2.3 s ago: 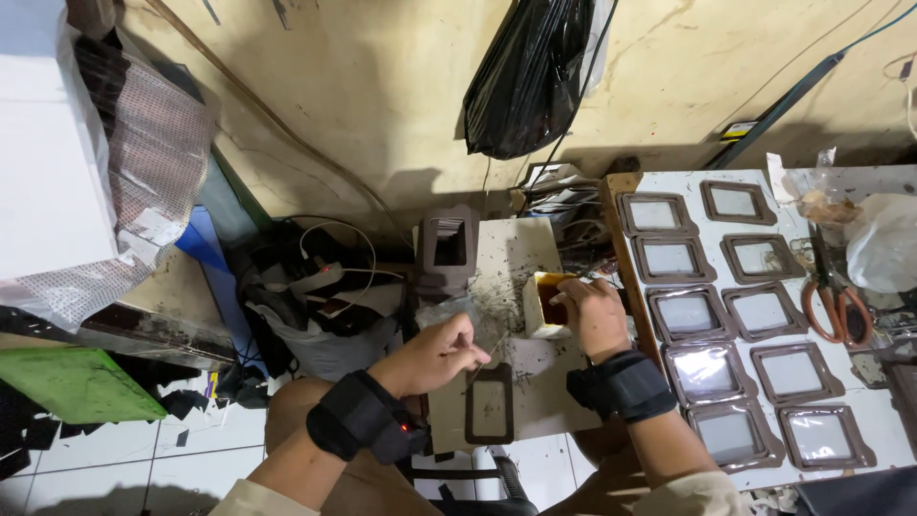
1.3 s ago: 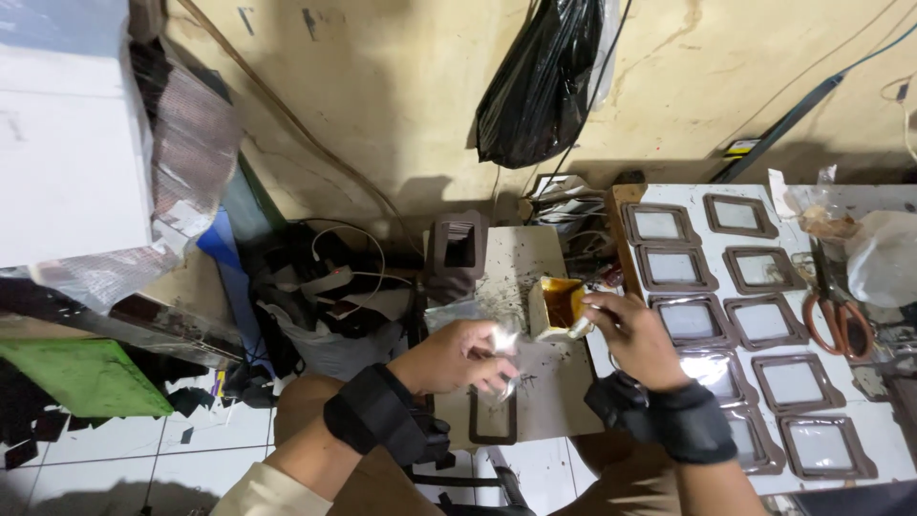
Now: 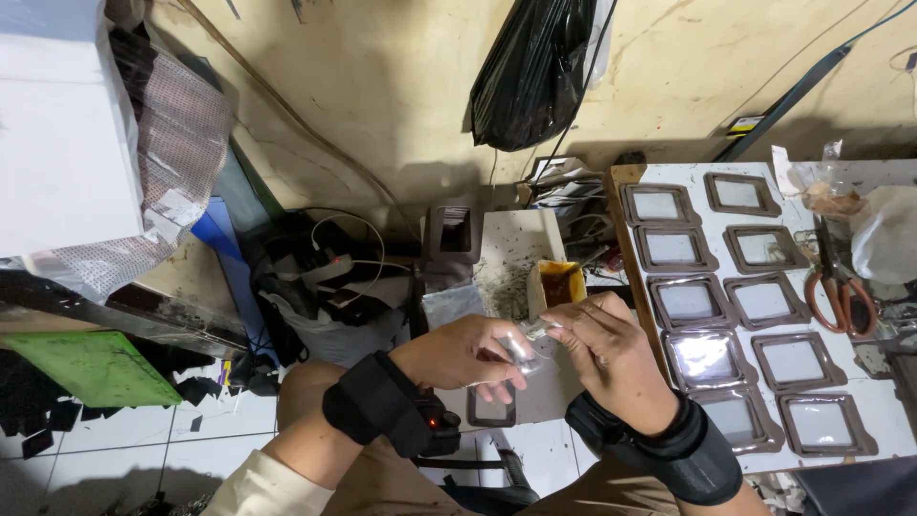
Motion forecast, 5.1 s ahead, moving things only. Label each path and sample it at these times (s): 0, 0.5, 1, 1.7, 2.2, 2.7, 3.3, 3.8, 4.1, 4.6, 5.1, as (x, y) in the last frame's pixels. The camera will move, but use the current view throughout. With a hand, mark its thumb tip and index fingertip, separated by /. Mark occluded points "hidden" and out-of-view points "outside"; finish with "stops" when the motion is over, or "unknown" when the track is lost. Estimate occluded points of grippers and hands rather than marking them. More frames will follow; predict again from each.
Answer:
clear plastic sheet: (516, 351) (517, 344) (515, 338) (510, 334) (492, 325) (497, 316) (510, 320) (518, 328) (515, 323) (513, 320) (515, 310)
small white glue applicator: (545, 330) (552, 342) (568, 340) (564, 336) (570, 290) (570, 297) (580, 307) (564, 301) (562, 305) (557, 322) (553, 342)
left hand: (510, 376)/(528, 359) (506, 365)/(521, 352) (496, 356)/(515, 340) (498, 355)/(515, 338) (493, 328)/(495, 314) (496, 328)/(503, 305) (502, 335)/(512, 307) (507, 339)/(518, 309) (508, 339)/(518, 309) (506, 335)/(519, 302) (503, 325)/(512, 292)
right hand: (552, 339)/(543, 315) (563, 354)/(556, 329) (577, 348)/(573, 329) (578, 342)/(571, 326) (572, 291)/(569, 286) (573, 294)/(571, 288) (590, 302)/(590, 292) (577, 301)/(578, 290) (573, 307)/(573, 295) (567, 331)/(567, 310) (561, 349)/(563, 327)

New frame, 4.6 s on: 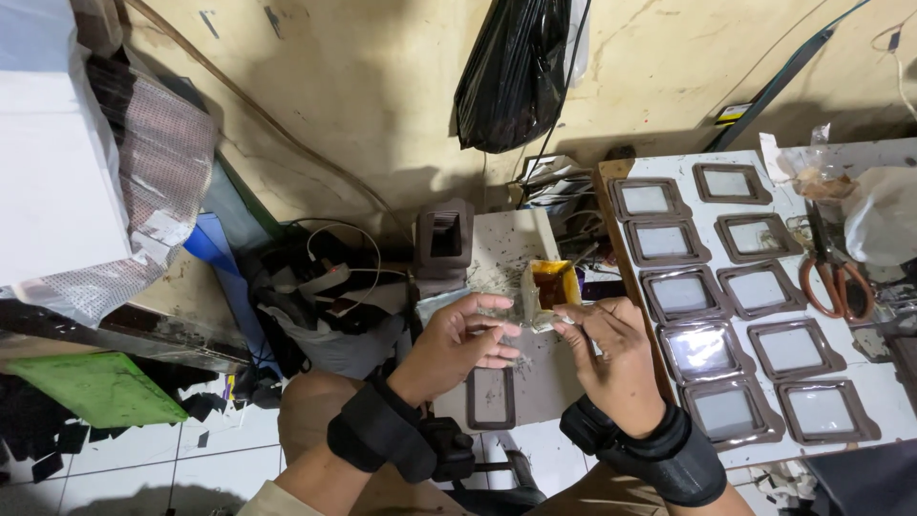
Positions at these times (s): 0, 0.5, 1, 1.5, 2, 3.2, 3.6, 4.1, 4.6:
clear plastic sheet: (504, 322) (506, 312) (513, 320) (507, 309) (494, 295) (512, 303) (505, 294) (483, 296) (466, 318)
small white glue applicator: (547, 322) (544, 344) (554, 306) (544, 343) (563, 336) (560, 330) (548, 347) (584, 288) (563, 287)
left hand: (497, 338)/(510, 305) (494, 329)/(502, 295) (500, 334)/(509, 302) (495, 332)/(504, 300) (489, 318)/(488, 304) (508, 326)/(499, 319) (504, 318)/(496, 313) (491, 312)/(472, 304) (481, 314)/(472, 308)
right hand: (558, 332)/(557, 310) (553, 350)/(554, 328) (559, 316)/(561, 295) (552, 348)/(554, 328) (575, 345)/(577, 329) (560, 341)/(569, 321) (552, 356)/(559, 339) (588, 295)/(589, 294) (562, 287)/(563, 281)

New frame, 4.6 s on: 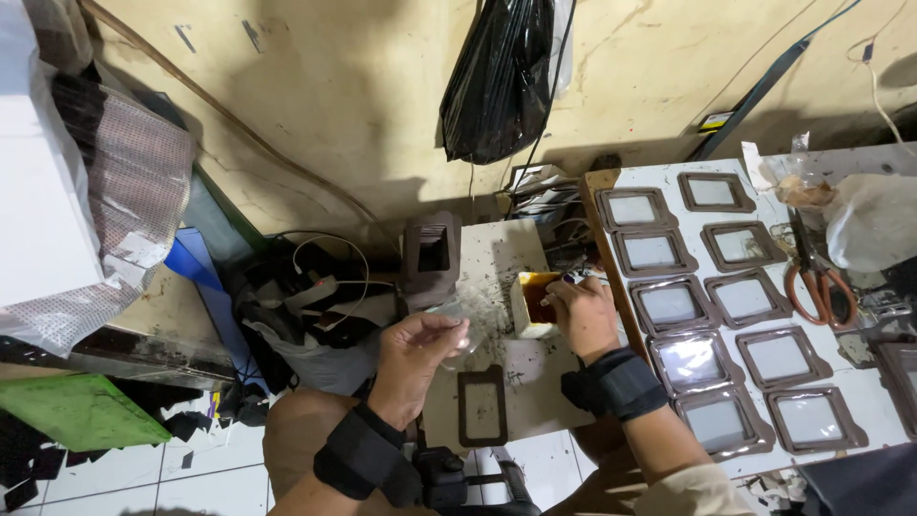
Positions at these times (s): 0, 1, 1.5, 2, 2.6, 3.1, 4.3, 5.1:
clear plastic sheet: (453, 335) (494, 352) (501, 355) (494, 347) (491, 321) (502, 357) (489, 348) (493, 362)
small white glue applicator: (552, 298) (553, 324) (544, 319) (538, 341) (529, 371) (570, 355) (589, 329) (529, 355)
left hand: (468, 332)/(459, 325) (497, 360)/(504, 327) (497, 360)/(505, 327) (496, 353)/(505, 319) (490, 340)/(498, 305) (498, 367)/(511, 335) (484, 358)/(493, 333) (494, 377)/(499, 347)
right hand: (551, 298)/(552, 292) (569, 326)/(571, 305) (559, 326)/(559, 304) (550, 351)/(550, 326) (538, 380)/(539, 357) (583, 368)/(583, 347) (601, 347)/(609, 333) (514, 400)/(520, 362)

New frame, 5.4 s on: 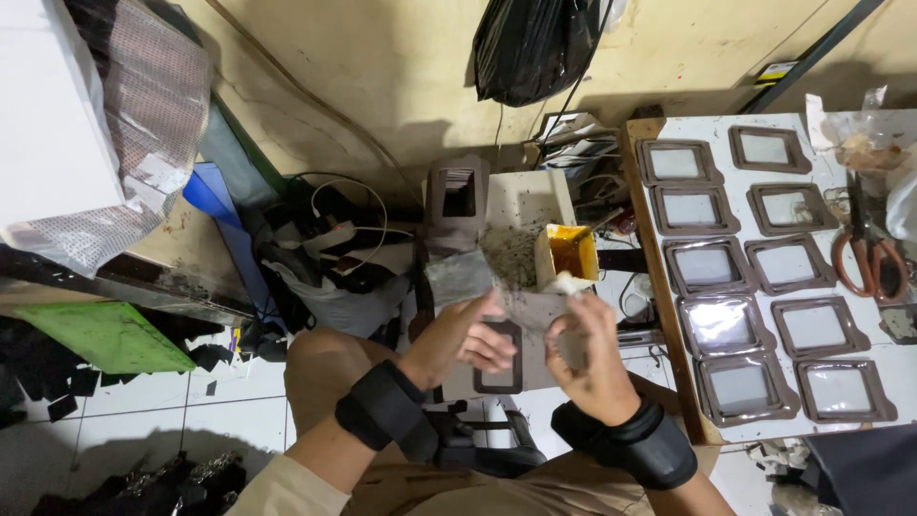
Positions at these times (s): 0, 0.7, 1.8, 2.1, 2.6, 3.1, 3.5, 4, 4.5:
clear plastic sheet: (527, 311) (528, 316) (518, 329) (508, 344) (500, 351) stops
small white glue applicator: (570, 287) (570, 288) (567, 308) (556, 312) (542, 316) (538, 316) stops
left hand: (487, 291)/(505, 314) (499, 334)/(495, 326) (491, 341)/(491, 341) (486, 346)/(486, 346) (477, 354)/(479, 358) stops
right hand: (557, 350)/(568, 295) (545, 348)/(574, 277) (542, 347)/(571, 292) (533, 353)/(558, 307) (524, 358)/(544, 308) stops

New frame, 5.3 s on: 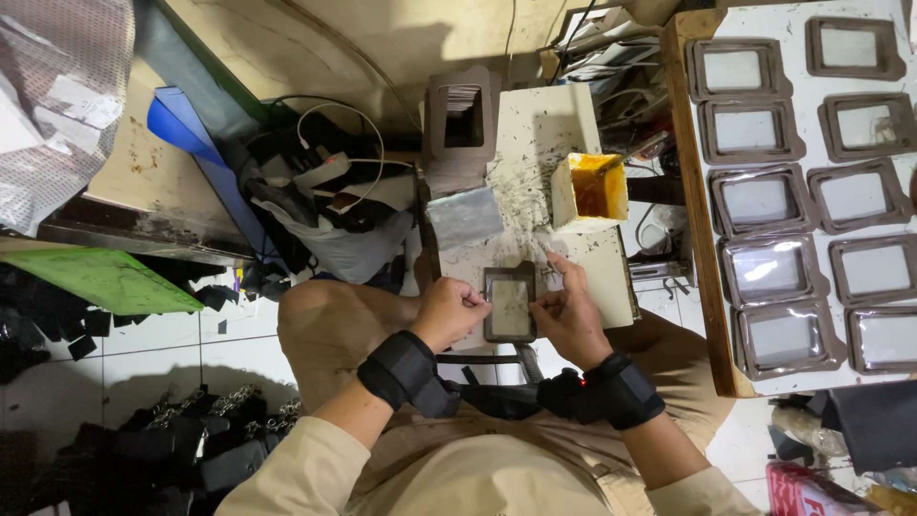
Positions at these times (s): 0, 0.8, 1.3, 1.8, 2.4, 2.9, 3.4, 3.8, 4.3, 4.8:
left hand: (482, 307)/(481, 305) (485, 306)/(484, 305) (485, 307)/(482, 304) (486, 305)/(481, 303) (489, 302)/(496, 278) (491, 302)/(499, 280) (494, 308)/(495, 276) (493, 327)/(496, 271) (493, 330)/(497, 274) (489, 317)/(495, 272)
right hand: (538, 307)/(552, 255) (540, 307)/(558, 256) (539, 306)/(557, 254) (543, 306)/(559, 253) (515, 287)/(553, 233) (538, 285)/(561, 232) (541, 300)/(533, 259) (531, 333)/(537, 274) (517, 341)/(539, 265) (532, 333)/(552, 264)

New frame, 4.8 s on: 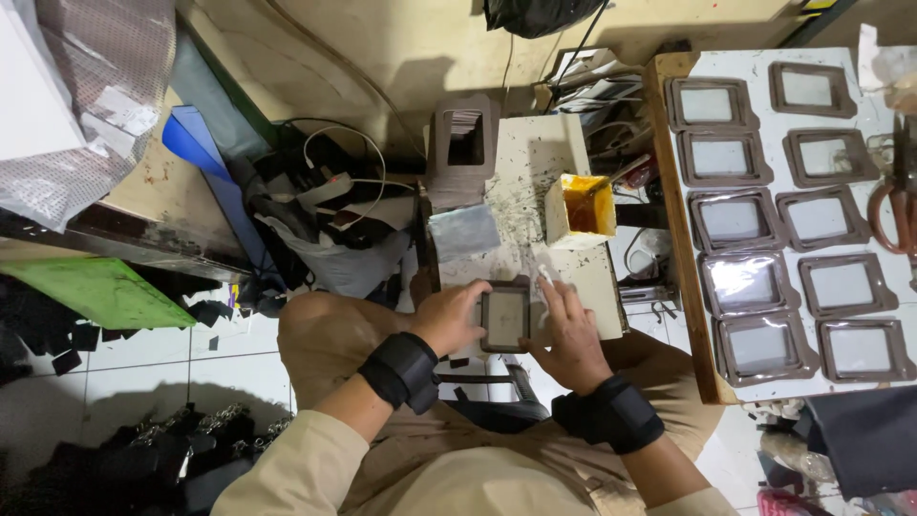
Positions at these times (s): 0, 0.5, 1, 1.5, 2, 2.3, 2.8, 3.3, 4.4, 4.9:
brown leather window frame: (504, 315) (505, 317) (506, 319) (512, 322) (560, 329) (662, 334) (781, 152) (735, 166) (747, 147) (747, 147)
clear plastic sheet: (504, 317) (505, 319) (504, 322) (510, 325) (555, 330) (658, 333) (779, 152) (734, 167) (744, 147) (744, 147)
small white glue applicator: (543, 272) (546, 252) (530, 240) (558, 250) (629, 265) (762, 262) outside (865, 102) (679, 182) (649, 209)
left hand: (481, 328)/(487, 285) (481, 303)/(488, 290) (487, 299)/(486, 272) (492, 304)/(490, 284) (548, 317)/(555, 293) (568, 310)/(578, 276) (527, 295)/(533, 267) (506, 286)/(511, 259) (453, 195)/(452, 181) (470, 168)/(457, 158)
right hand: (522, 344)/(540, 277) (529, 309)/(542, 251) (506, 294)/(527, 239) (533, 306)/(552, 253) (601, 342)/(629, 276) (702, 340)/(782, 273) (839, 151)/outside (796, 155)/(860, 100) (682, 195)/(673, 185) (644, 220)/(647, 202)

